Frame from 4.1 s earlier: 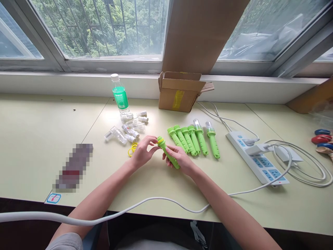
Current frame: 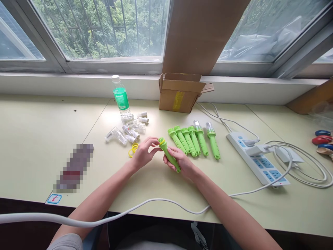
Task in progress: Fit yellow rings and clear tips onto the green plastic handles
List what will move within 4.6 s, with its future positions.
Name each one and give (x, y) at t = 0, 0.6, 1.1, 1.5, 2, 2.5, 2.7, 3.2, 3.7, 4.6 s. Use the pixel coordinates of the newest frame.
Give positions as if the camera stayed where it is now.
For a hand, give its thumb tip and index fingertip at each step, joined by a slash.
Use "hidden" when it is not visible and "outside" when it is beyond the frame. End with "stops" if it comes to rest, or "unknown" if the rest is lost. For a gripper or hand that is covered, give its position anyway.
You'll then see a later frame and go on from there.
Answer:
green plastic handle with yellow ring: (169, 155) (169, 156) (169, 156) (169, 155) (169, 155) (169, 155) (167, 152) (167, 147) stops
right hand: (168, 148)/(162, 153) (168, 148)/(162, 152) (167, 148)/(162, 152) (168, 148)/(162, 152) (167, 148)/(162, 152) (167, 149)/(162, 152) (163, 154)/(166, 149) (166, 150)/(161, 144) (166, 150)/(164, 155) (163, 152)/(162, 148)

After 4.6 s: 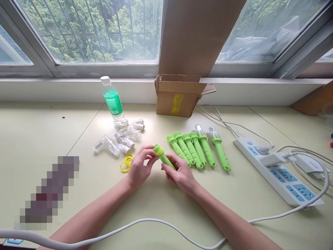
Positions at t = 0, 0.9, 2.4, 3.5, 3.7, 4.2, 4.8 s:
right hand: (162, 165)/(160, 160) (162, 165)/(161, 159) (165, 160)/(160, 160) (164, 161)/(161, 167) (164, 161)/(161, 163) (164, 162)/(158, 162) (163, 164)/(163, 159)

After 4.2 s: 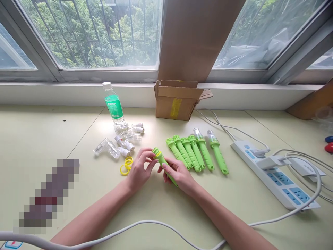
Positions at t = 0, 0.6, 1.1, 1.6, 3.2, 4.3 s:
green plastic handle with yellow ring: (165, 166) (166, 165) (166, 169) (167, 169) (170, 172) (161, 176)
left hand: (155, 161)/(155, 158) (156, 162)/(157, 158) (157, 164)/(156, 158) (157, 163)/(157, 159) (158, 166)/(155, 166) (161, 164)/(156, 155)
right hand: (163, 165)/(157, 165) (163, 167)/(163, 161) (165, 163)/(158, 166) (164, 164)/(160, 167) (167, 162)/(162, 172) unknown

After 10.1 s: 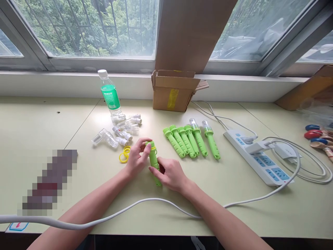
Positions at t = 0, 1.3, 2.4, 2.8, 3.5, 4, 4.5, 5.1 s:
green plastic handle with yellow ring: (155, 163) (154, 153) (162, 160) (163, 148) (160, 151) stops
clear tip with white base: (124, 135) (124, 135) (124, 135) (124, 135) (131, 139) (137, 134) stops
left hand: (151, 145)/(152, 142) (151, 154)/(148, 143) (164, 168)/(155, 151) (141, 144)/(142, 134) (146, 148)/(146, 142) (148, 148)/(149, 141) (145, 141)/(137, 133) (137, 143)/(141, 131)
right hand: (151, 169)/(161, 173) (157, 158)/(156, 152) (160, 158)/(156, 147) (159, 154)/(167, 161) (159, 156)/(166, 162) stops

